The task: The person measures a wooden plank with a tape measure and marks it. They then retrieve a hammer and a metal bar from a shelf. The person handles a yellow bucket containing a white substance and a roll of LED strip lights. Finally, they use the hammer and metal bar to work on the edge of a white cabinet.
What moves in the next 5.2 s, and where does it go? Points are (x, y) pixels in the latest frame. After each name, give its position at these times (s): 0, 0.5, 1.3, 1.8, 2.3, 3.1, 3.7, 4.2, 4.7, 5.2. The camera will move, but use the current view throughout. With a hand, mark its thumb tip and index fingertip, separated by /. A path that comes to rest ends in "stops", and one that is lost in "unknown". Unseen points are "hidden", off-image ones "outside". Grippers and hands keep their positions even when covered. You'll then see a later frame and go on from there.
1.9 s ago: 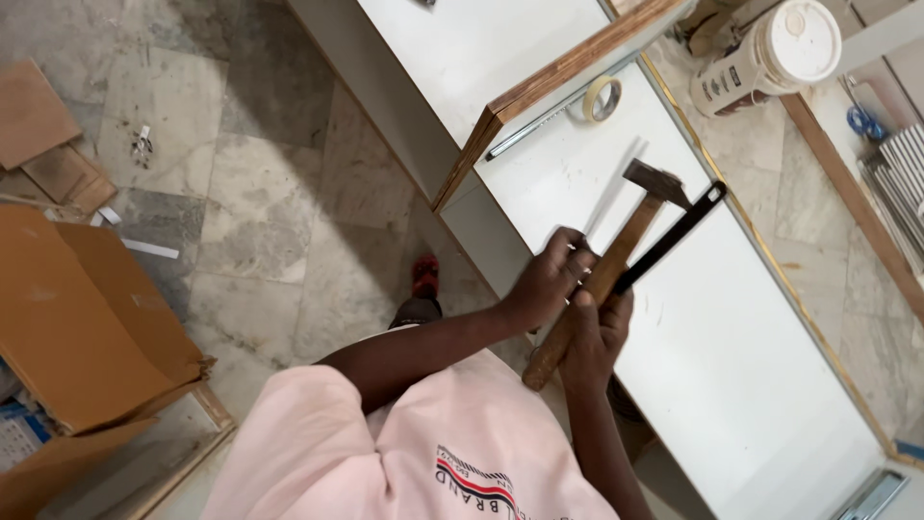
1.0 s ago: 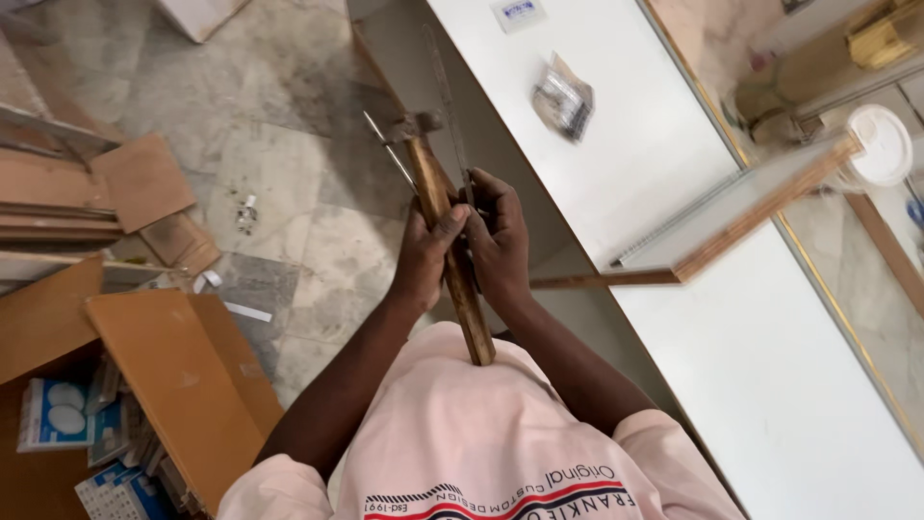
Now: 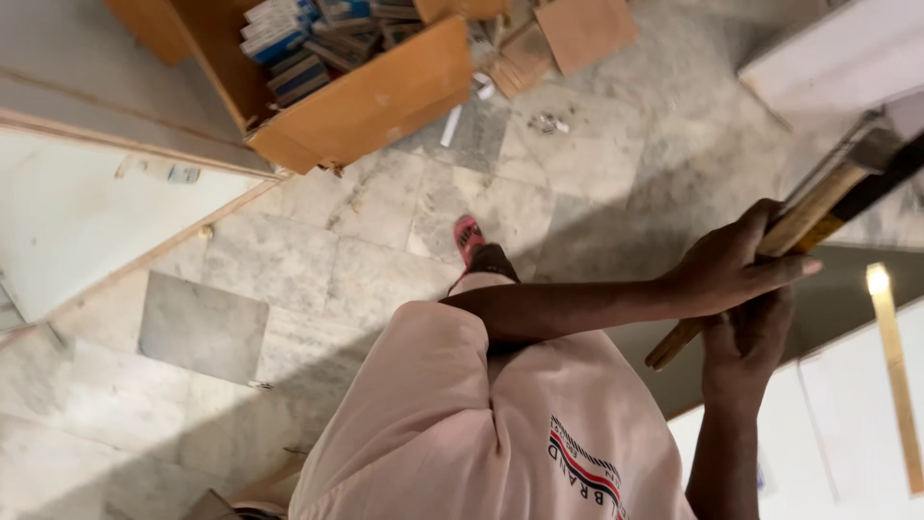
bunch of hand tools (hammer, metal bar, screwdriver): (787, 238) (597, 39) (386, 139) (295, 159) (238, 197) (76, 237) outside outside outside outside
left hand: (813, 276)/(789, 233) (630, 69)/(609, 58) (376, 152)/(393, 122) (289, 165)/(297, 140) (216, 210)/(239, 196) (29, 273)/(34, 239) outside outside outside outside
right hand: (720, 303)/(761, 268) (590, 144)/(613, 105) (451, 174)/(439, 138) (363, 188)/(323, 132) (261, 229)/(260, 204) (126, 249)/(114, 233) (51, 307)/(7, 282) outside outside outside

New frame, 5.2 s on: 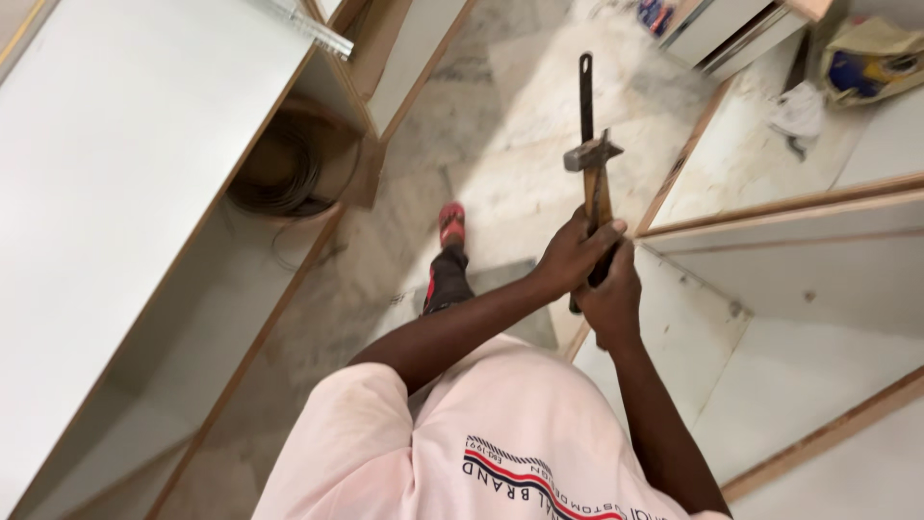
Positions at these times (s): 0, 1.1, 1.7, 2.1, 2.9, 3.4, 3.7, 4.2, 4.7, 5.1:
bunch of hand tools (hammer, metal bar, screwdriver): (595, 205) outside outside outside outside outside outside outside outside outside
left hand: (621, 222)/(609, 222) outside (368, 121)/(374, 143) (291, 114)/(297, 130) (383, 31)/(378, 42) outside outside outside outside outside
right hand: (567, 270)/(603, 240) outside outside outside outside outside outside outside outside outside

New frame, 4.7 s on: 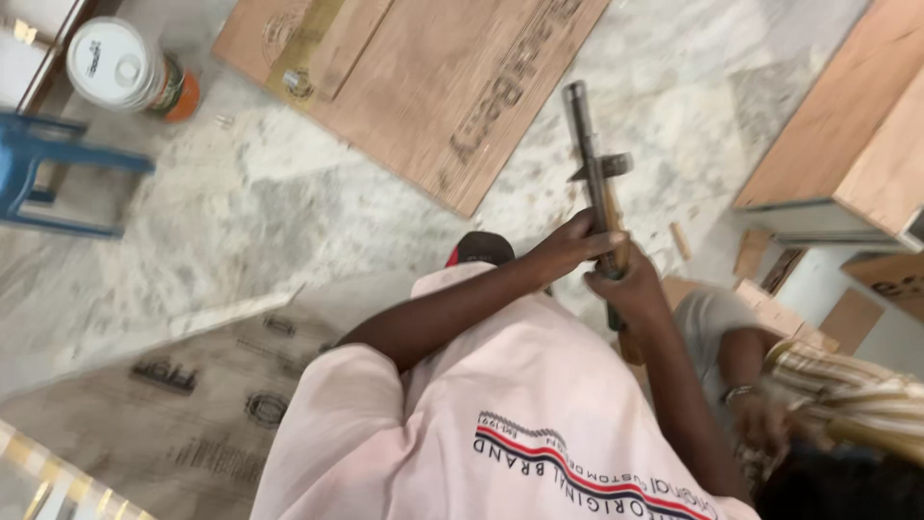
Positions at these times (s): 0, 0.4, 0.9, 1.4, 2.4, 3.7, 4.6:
bunch of hand tools (hammer, metal bar, screwdriver): (603, 217) (716, 15) outside outside outside outside outside
left hand: (615, 232)/(615, 224) outside/(741, 21) outside outside outside outside outside
right hand: (586, 276)/(594, 251) (705, 68)/(720, 40) outside outside outside outside outside

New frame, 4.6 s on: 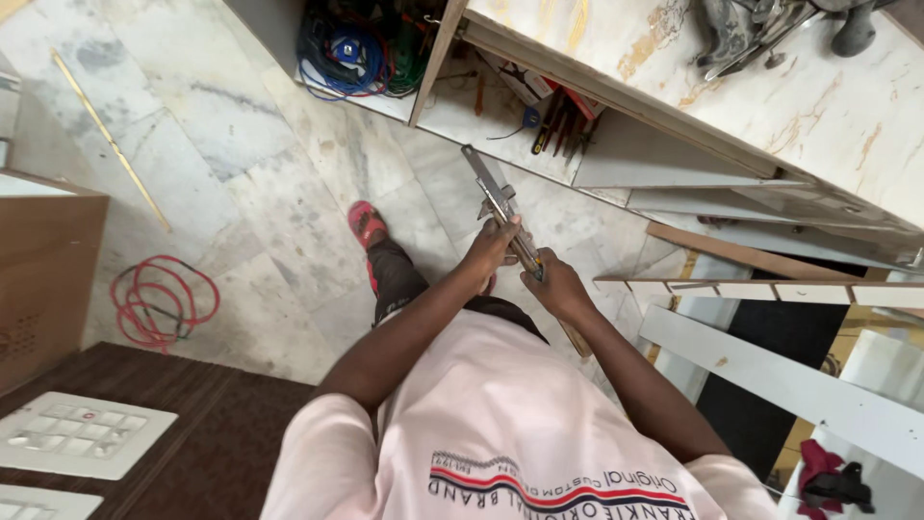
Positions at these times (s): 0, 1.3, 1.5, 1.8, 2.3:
bunch of hand tools (hammer, metal bar, screwdriver): (520, 246) (559, 168) (562, 167) (561, 155) (566, 126)
left hand: (516, 219)/(516, 225) (554, 198)/(543, 184) (558, 202)/(545, 185) (549, 194)/(542, 173) (544, 174)/(542, 167)
right hand: (521, 275)/(537, 266) (554, 169)/(554, 170) (557, 162)/(556, 163) (557, 148)/(557, 150) (564, 122)/(567, 116)

